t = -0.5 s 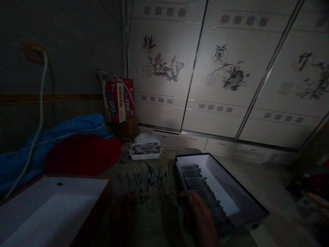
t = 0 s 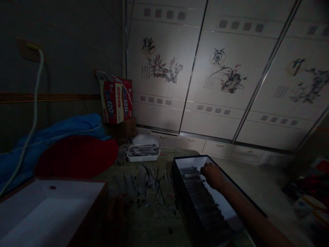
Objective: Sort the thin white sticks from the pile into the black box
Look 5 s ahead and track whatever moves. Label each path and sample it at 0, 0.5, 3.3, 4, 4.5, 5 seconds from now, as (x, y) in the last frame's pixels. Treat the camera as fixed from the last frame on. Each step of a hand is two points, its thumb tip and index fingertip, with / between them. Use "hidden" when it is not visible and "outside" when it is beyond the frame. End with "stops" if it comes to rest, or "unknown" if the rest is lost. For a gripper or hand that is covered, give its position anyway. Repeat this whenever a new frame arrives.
translucent white pen-like stick: (202, 172) (194, 173) hidden hidden hidden hidden
translucent white pen-like stick: hidden hidden (135, 202) (147, 209) (136, 204) (139, 203)
left hand: (122, 197)/(126, 198) (123, 194)/(124, 194) (132, 197)/(131, 198) (149, 208)/(149, 209) (132, 201)/(130, 199) (143, 201)/(143, 200)
right hand: (205, 173)/(202, 174) (194, 177)/(194, 171) unknown

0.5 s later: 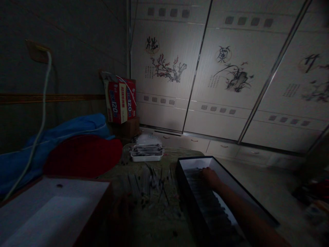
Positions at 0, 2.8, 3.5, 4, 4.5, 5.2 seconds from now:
translucent white pen-like stick: hidden (139, 203) (151, 210) (140, 204) (143, 204) (149, 206)
left hand: (127, 195)/(128, 195) (136, 197)/(135, 198) (153, 209)/(153, 211) (136, 202)/(134, 199) (147, 203)/(147, 201) (152, 205)/(152, 205)

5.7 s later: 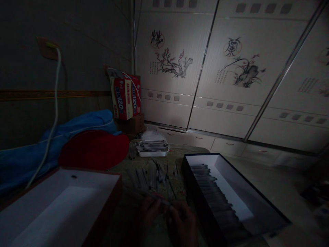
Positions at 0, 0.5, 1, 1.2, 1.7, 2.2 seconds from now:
right hand: (171, 207)/(168, 208) (172, 219)/(171, 210) (172, 218)/(171, 207) (171, 218)/(170, 209) (171, 215)/(171, 208) (172, 220)/(170, 212)

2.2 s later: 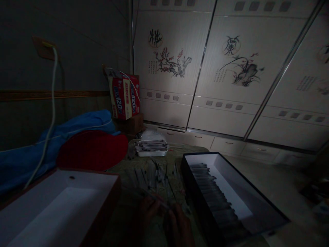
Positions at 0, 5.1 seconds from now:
translucent white pen-like stick: (158, 201) (212, 181)
right hand: (171, 220)/(169, 211) (219, 188)/(213, 189)

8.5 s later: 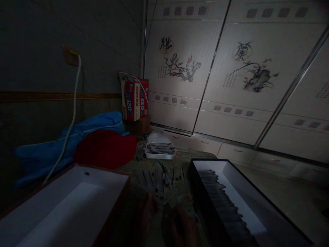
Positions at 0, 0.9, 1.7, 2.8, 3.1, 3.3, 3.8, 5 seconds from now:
translucent white pen-like stick: (155, 200) (151, 195) (163, 200) (166, 204) (165, 203) (164, 205) (166, 206) (172, 208)
left hand: (154, 193)/(153, 197) (154, 198)/(152, 196) (161, 198)/(160, 199) unknown

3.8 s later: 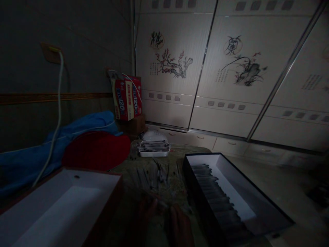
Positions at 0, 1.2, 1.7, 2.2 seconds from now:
translucent white pen-like stick: (160, 202) (165, 204) (172, 215) (185, 210)
left hand: (157, 198)/(157, 200) (164, 203)/(163, 201) unknown
right hand: (170, 216)/(168, 208) (168, 212)/(163, 202) (172, 217)/(167, 215) (183, 214)/(180, 204)

